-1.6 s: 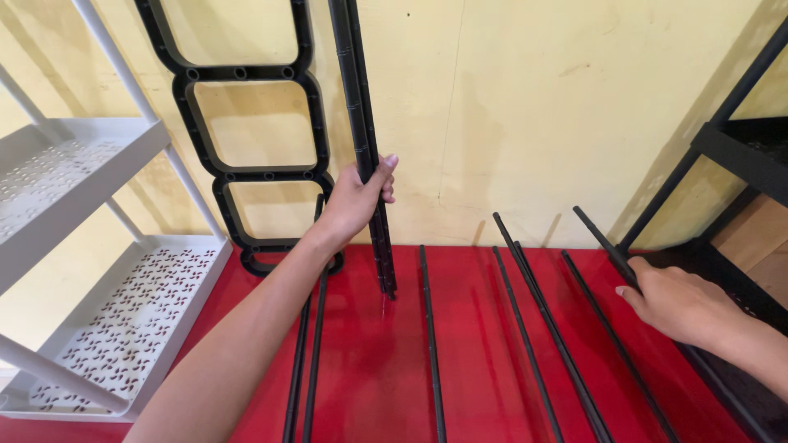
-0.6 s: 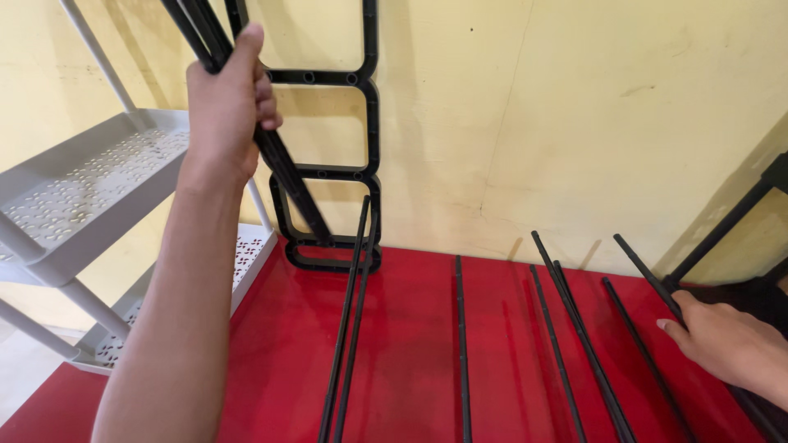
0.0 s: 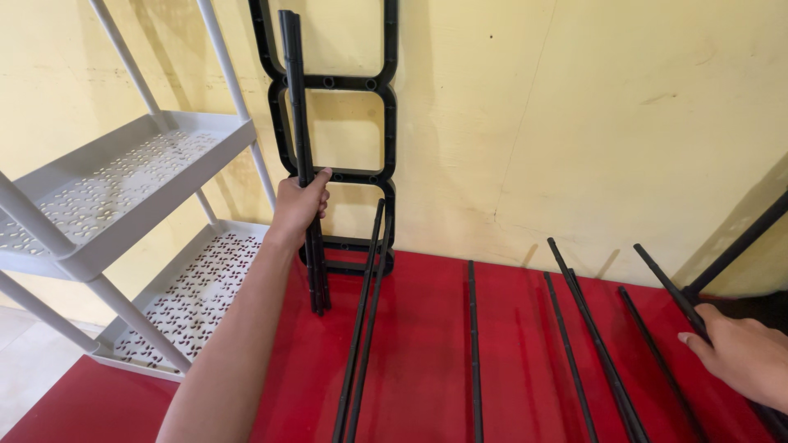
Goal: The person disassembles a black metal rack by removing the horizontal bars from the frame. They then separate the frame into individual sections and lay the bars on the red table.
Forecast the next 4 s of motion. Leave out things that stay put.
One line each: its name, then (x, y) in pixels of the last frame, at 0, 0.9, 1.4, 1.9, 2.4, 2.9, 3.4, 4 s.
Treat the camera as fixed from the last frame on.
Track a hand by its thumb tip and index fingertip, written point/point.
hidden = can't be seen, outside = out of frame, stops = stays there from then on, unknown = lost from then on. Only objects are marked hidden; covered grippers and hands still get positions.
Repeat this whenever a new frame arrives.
black rod: (358, 322) (358, 322) (358, 322) (358, 322) (354, 327) (356, 331) (350, 328) (358, 302)
black rod: (367, 338) (367, 338) (367, 338) (367, 338) (367, 338) (365, 341) (360, 333) (367, 307)
black rod: (702, 326) (700, 329) (700, 329) (703, 328) (702, 325) (701, 329) (704, 325) (758, 292)
left hand: (330, 172)/(324, 191) (327, 192)/(292, 192) (329, 200)/(283, 187) (329, 199)/(316, 200) (385, 274)/(365, 264) (381, 282)/(371, 275) (375, 278)/(364, 269) (385, 243)/(375, 216)
right hand: (685, 334)/(703, 330) (683, 337)/(698, 329) (683, 338)/(698, 327) (682, 333)/(697, 321) (683, 330)/(696, 317) (684, 333)/(702, 329) (689, 328)/(701, 314) (732, 291)/(741, 269)

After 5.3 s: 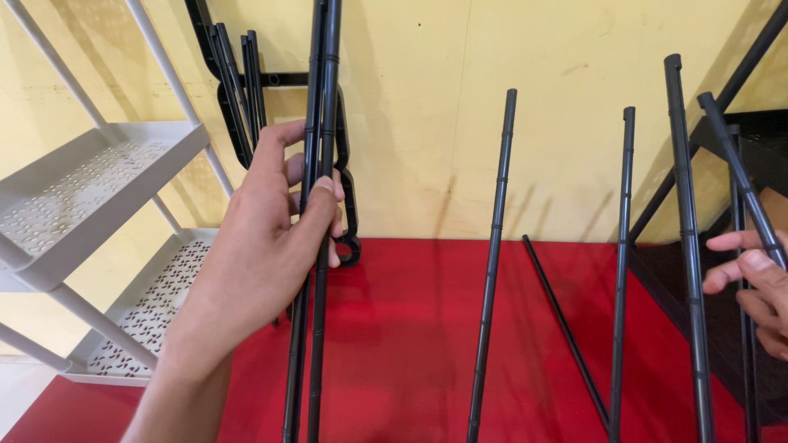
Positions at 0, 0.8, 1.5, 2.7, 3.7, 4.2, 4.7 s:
black rack side frame with attached rods: hidden (507, 441) (507, 359) (499, 289) (497, 287) (497, 276) (489, 281)
black rod: (305, 221) (247, 211) (237, 188) (313, 170) (311, 176) (309, 176) (319, 179)
black rod: (324, 228) (267, 229) (261, 205) (324, 160) (315, 166) (313, 169) (322, 166)
black rod: (770, 240) outside (703, 367) (568, 378) (582, 374) (659, 410) (613, 341)
black rod: (569, 338) (569, 338) (569, 338) (569, 338) (569, 338) (629, 381) (585, 325)
left hand: (338, 184)/(329, 135) (259, 180)/(246, 135) (255, 186)/(227, 155) (335, 181)/(314, 143) (329, 195)/(327, 177) (326, 190)/(317, 168) (336, 196)/(328, 173)
right hand: (742, 250)/(716, 245) (779, 227)/(751, 223) (767, 180)/(737, 185) (577, 388)/(568, 365) (582, 394)/(592, 344) (668, 439)/(655, 411) unknown

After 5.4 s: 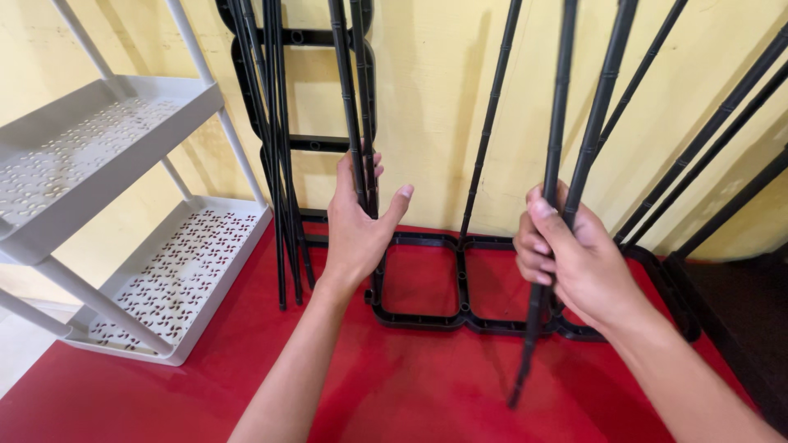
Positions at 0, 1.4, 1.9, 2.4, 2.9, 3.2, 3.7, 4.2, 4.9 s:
black rod: (357, 154) (340, 139) stops
black rod: (581, 172) (490, 149) (483, 143) (358, 142) (204, 124) (226, 128) (259, 124) hidden hidden
black rod: (548, 197) (476, 180) (485, 180) (384, 147) (214, 144) (223, 122) hidden hidden hidden
left hand: (407, 190)/(363, 144) (428, 213)/(374, 150) (476, 232)/(464, 205) (375, 186)/(390, 177) (218, 146)/(217, 123) (243, 158)/(216, 124) (262, 171)/(244, 128) (265, 159)/(249, 129) (292, 155)/(266, 139)
right hand: (536, 203)/(532, 220) (451, 257)/(449, 274) (442, 262)/(439, 278) (387, 331)/(398, 295) (323, 308)/(333, 288) (289, 263)/(304, 243) (299, 257)/(313, 224) (296, 254)/(304, 217) (276, 270)/(292, 229)

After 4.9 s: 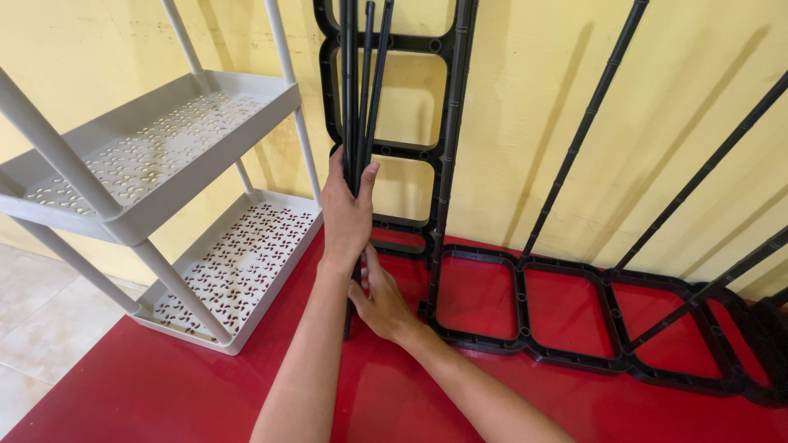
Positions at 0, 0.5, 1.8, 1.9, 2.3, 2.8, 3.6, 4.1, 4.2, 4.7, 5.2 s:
bundle of black rods: (355, 148) (346, 145) (352, 134) (352, 135) (353, 135) (343, 129) (359, 128) (359, 128) (356, 139) stops
left hand: (375, 163)/(348, 144) (368, 160)/(347, 146) (374, 187)/(339, 158) (375, 191)/(340, 163) (379, 192)/(342, 167) (368, 188)/(344, 163) (384, 190)/(339, 174) (381, 186)/(328, 168) (375, 183)/(326, 165) (367, 162)/(364, 144) (439, 234)/(448, 238)
right hand: (343, 275)/(358, 235) (357, 265)/(360, 236) (335, 238)/(350, 215) (335, 235)/(351, 214) (341, 245)/(364, 211) (344, 245)/(364, 220) (330, 254)/(355, 215) (338, 260)/(381, 222) (342, 262)/(382, 222) (379, 303)/(395, 276) (418, 253)/(415, 263)

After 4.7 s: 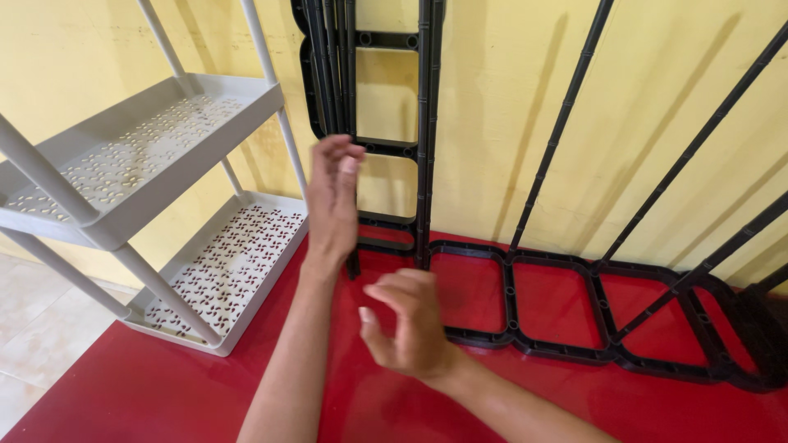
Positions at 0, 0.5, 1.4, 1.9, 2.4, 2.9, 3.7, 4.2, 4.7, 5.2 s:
black rod: (424, 150) (423, 147) (448, 148) (384, 132) (371, 138) (368, 140) (365, 145) stops
black rod: (432, 135) (432, 135) (432, 135) (432, 135) (432, 135) (432, 135) (432, 135) (428, 153) stops
left hand: (351, 161)/(348, 143) (428, 231)/(439, 235) (430, 251)/(433, 255) (447, 250)/(444, 263) (445, 247)/(440, 270) (445, 244)/(440, 272) (447, 244)/(442, 254) (431, 228)/(441, 213) stops
right hand: (367, 302)/(382, 274) (407, 251)/(404, 261) (407, 224)/(436, 251) (369, 186)/(365, 203) (366, 201)/(363, 209) (358, 212)/(375, 198) (457, 268)/(467, 254) (416, 319)/(445, 260) (406, 326)/(434, 269) (406, 325)/(434, 268)

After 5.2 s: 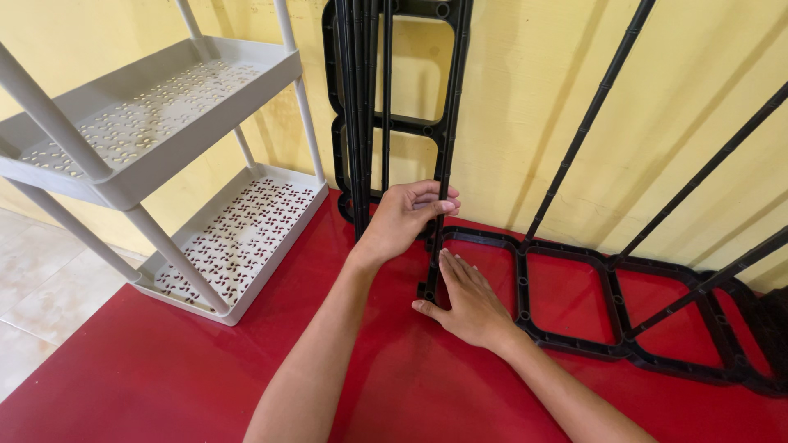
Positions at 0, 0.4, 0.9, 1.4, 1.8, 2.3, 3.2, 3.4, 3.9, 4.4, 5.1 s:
black rod: (452, 129) (455, 130) (419, 105) (310, 101) (338, 115) (335, 115) (341, 116) (342, 118) (344, 114) (344, 114) hidden
left hand: (449, 204)/(454, 194) (454, 202)/(453, 193) (445, 163)/(436, 155) (334, 154)/(320, 140) (340, 174)/(331, 157) (344, 175)/(330, 154) (346, 175)/(338, 152) (345, 174)/(342, 149) (339, 155)/(326, 143) (399, 175)/(323, 134) (411, 179)/(383, 148)

